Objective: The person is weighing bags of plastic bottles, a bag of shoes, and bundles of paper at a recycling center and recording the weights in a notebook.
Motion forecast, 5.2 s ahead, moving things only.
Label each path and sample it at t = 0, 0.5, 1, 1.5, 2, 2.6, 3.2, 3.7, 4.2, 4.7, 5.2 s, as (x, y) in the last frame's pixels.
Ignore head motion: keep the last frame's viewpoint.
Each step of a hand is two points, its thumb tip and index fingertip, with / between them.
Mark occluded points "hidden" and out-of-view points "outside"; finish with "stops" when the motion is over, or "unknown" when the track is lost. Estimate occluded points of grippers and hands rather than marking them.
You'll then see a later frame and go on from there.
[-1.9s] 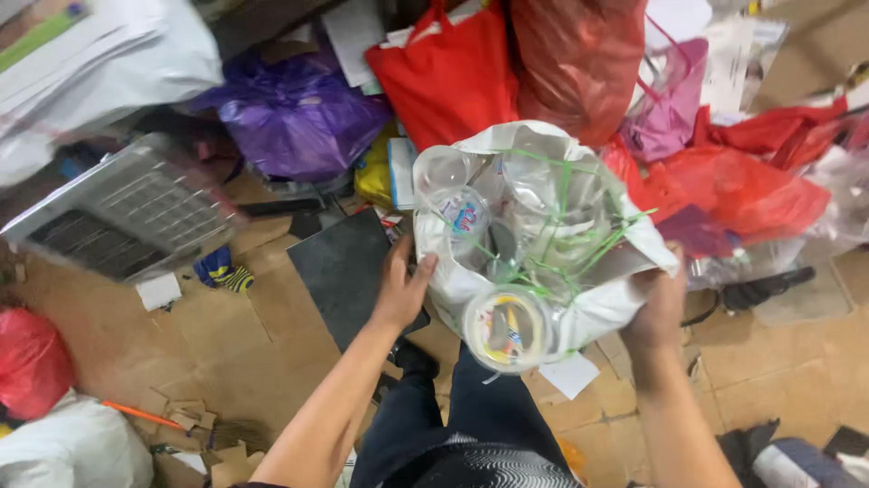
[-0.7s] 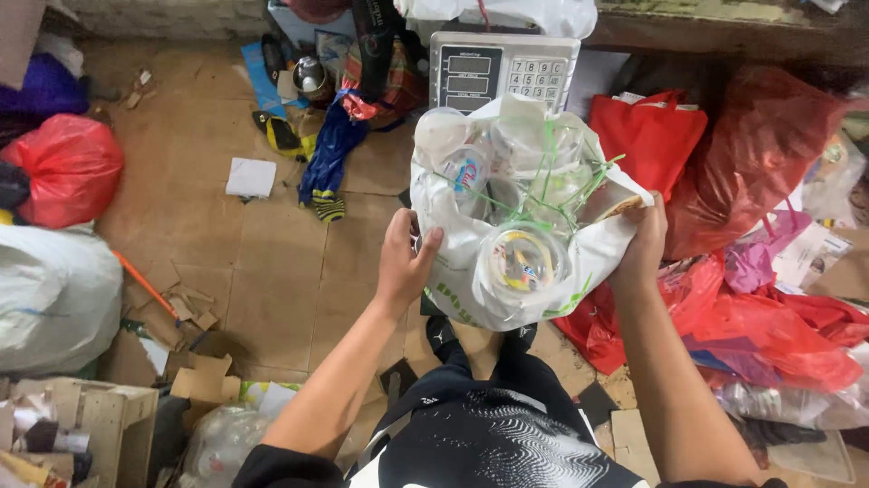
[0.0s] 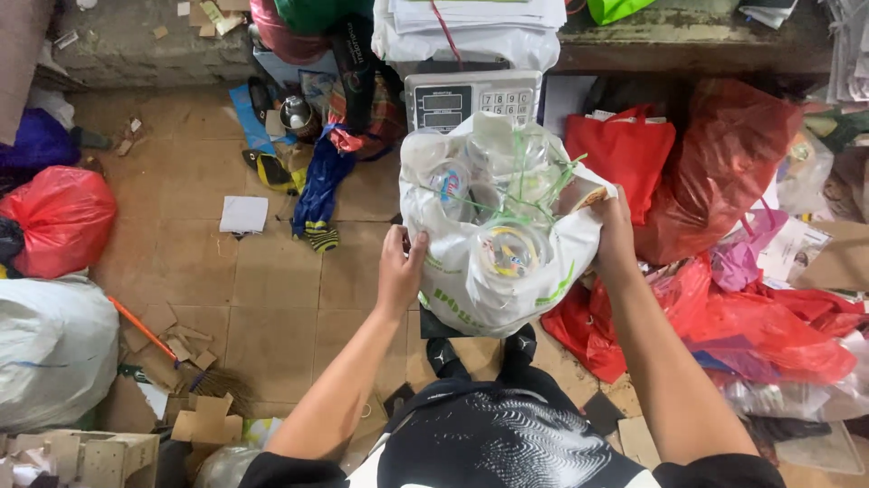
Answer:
white bag of plastic cups: (497, 222) (496, 226) (479, 259) stops
black pocket diary: hidden hidden (767, 10) (767, 10) outside (785, 7) (712, 80) (658, 102) (562, 159) (501, 206) (510, 204)
left hand: (424, 236)/(411, 246) (421, 240)/(409, 232) (591, 220)/(599, 195) (558, 308)/(578, 241) (587, 299)/(604, 235) (800, 157)/(803, 138) (736, 77)/(722, 86) (707, 98)/(693, 89) (604, 205)/(522, 118) (517, 315)/(456, 175) (490, 296)/(458, 197)
right hand: (600, 202)/(591, 192) (600, 211)/(597, 197) (652, 189)/(648, 184) (789, 51)/(789, 51) outside (758, 32)/(809, 27) (739, 102)/(739, 96) (723, 134)/(724, 115) (612, 219)/(615, 152) (549, 254)/(538, 192) (543, 257)/(548, 194)

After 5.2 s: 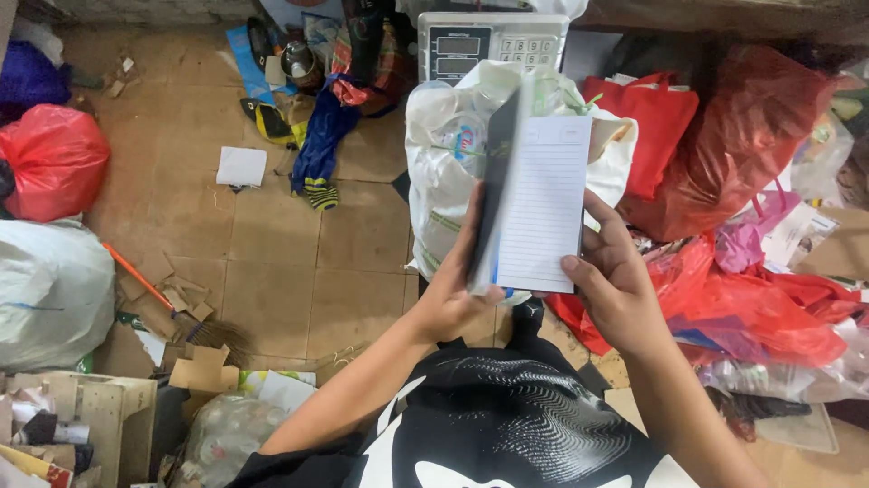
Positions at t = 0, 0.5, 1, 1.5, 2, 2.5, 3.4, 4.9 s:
black pocket diary: (530, 197) (506, 201) (551, 243) (554, 252) (562, 256) (585, 256) (595, 258) (590, 263)
blue pencil: hidden (509, 212) (525, 220) (546, 229) (627, 283) (598, 300) (606, 305) (576, 319)
left hand: (508, 302)/(477, 189) (479, 282)/(500, 279) (525, 315)/(526, 248) (428, 305)/(524, 252) (516, 284)/(544, 282) (514, 271)/(533, 251) (508, 251)/(537, 242) (491, 234)/(537, 239)
right hand: (566, 261)/(576, 191) (566, 265)/(557, 236) (535, 278)/(545, 272) (545, 283)/(566, 277) (566, 277)/(574, 274) (534, 265)/(540, 247) (525, 250)/(538, 247) (514, 257)/(529, 257)

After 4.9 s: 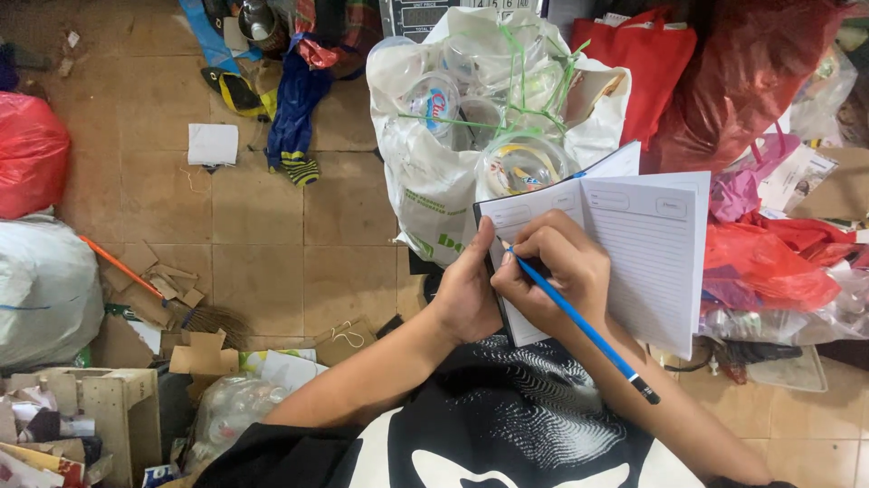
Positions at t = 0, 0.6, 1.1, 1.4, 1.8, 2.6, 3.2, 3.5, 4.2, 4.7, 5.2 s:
blue pencil: (578, 320) (568, 319) (573, 319) (566, 317) (566, 319) (569, 318) (562, 318) (565, 314) (569, 314) (565, 313) (599, 314)
left hand: (482, 224)/(533, 226) (477, 222)/(532, 207) (477, 220)/(531, 202) (475, 221)/(530, 205) (473, 221)/(528, 208) (473, 221)/(527, 210) (472, 219)/(524, 204) (471, 220)/(522, 209) (479, 218)/(529, 206) (478, 218)/(527, 204) (479, 220)/(531, 213)
right hand: (508, 255)/(525, 255) (505, 252)/(517, 256) (507, 252)/(521, 257) (505, 251)/(519, 255) (504, 251)/(518, 255) (509, 248)/(524, 256) (506, 245)/(521, 254) (508, 244)/(523, 252) (511, 242)/(526, 251) (511, 241)/(525, 247) (527, 246)/(545, 246)

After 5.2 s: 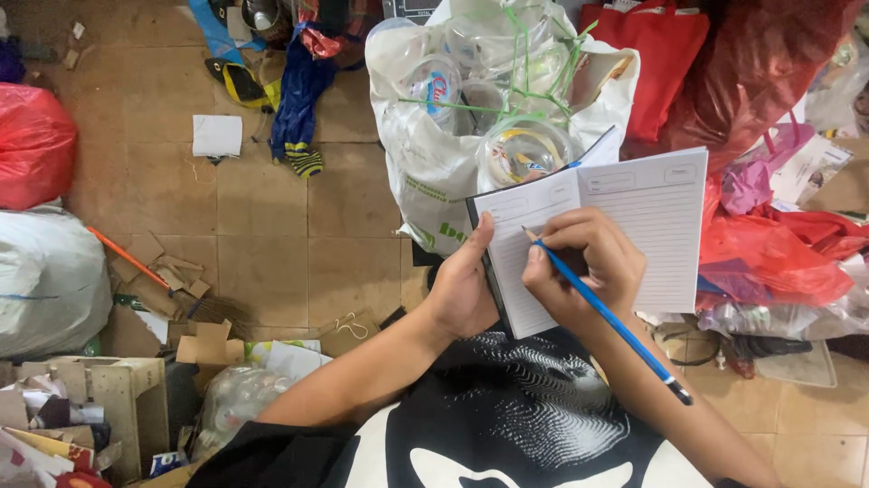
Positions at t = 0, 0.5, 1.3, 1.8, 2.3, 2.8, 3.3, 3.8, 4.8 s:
black pocket diary: (587, 244) (580, 244) (580, 237) (581, 237) (582, 238) (580, 236) (580, 235) (576, 237) (568, 236)
blue pencil: (607, 314) (611, 294) (619, 296) (597, 309) (591, 307) (600, 308) (596, 306) (590, 308) (572, 214)
left hand: (483, 215)/(537, 207) (488, 212)/(526, 180) (482, 212)/(526, 181) (480, 211)/(527, 182) (482, 213)/(528, 184) (482, 212)/(528, 183) (481, 212)/(526, 185) (479, 213)/(526, 183) (482, 209)/(523, 173)
right hand: (532, 243)/(552, 243) (521, 243)/(525, 227) (528, 238)/(548, 236) (521, 239)/(542, 247) (519, 239)/(539, 247) (524, 238)/(547, 246) (520, 237)/(543, 244) (520, 238)/(543, 245) (579, 270)/(608, 210)

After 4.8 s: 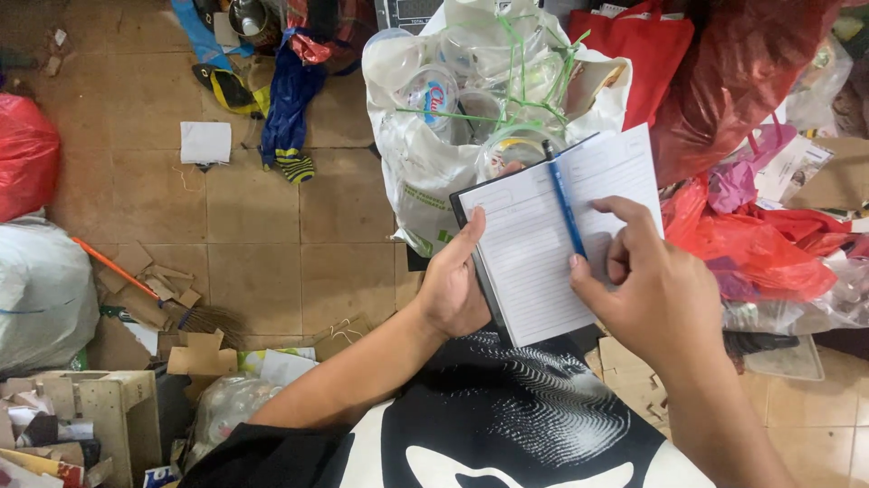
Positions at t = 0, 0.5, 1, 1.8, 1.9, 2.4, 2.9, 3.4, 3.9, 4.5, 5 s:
white bag of plastic cups: (489, 122) (489, 122) (489, 122) (489, 122) (489, 122) (489, 122) (489, 122) (489, 122) (485, 202) (550, 243) (812, 280)
black pocket diary: (563, 233) (583, 251) (647, 261) outside outside outside outside stops
blue pencil: (568, 210) (589, 237) (617, 242) hidden hidden hidden hidden hidden hidden hidden hidden
left hand: (479, 205)/(518, 169) (496, 212)/(536, 175) (645, 229)/(603, 164) outside outside (849, 118)/(853, 101) outside (645, 120)/(646, 67) (404, 205)/(319, 138) (461, 241)/(429, 204) (723, 251)/(688, 208)
right hand: (575, 265)/(602, 205) (600, 273)/(702, 163) (681, 294)/(737, 199) outside outside outside outside (674, 201)/(662, 159) (565, 211)/(598, 148) (657, 230)/(654, 204) outside

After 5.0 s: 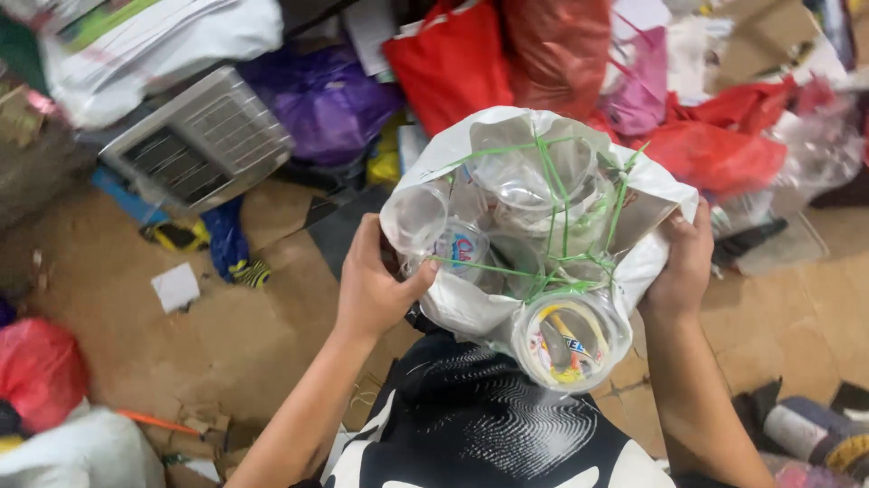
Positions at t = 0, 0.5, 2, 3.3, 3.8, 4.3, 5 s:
white bag of plastic cups: (532, 244) (660, 247) (606, 212) stops
red tote bag of papers: (451, 68) (451, 68) (451, 68) (451, 68) (457, 67) (460, 78) (419, 274)
left hand: (435, 261)/(401, 234) (604, 223)/(576, 190) (506, 294)/(506, 277) (457, 203)/(453, 196) (460, 181)/(459, 178) (427, 171)/(440, 174) (347, 273)/(372, 258)
right hand: (677, 220)/(668, 192) (793, 247)/(785, 228) (628, 266)/(647, 252) (471, 21)/outside (442, 38)/(438, 28) (456, 103)/(461, 100) (388, 282)/(398, 277)

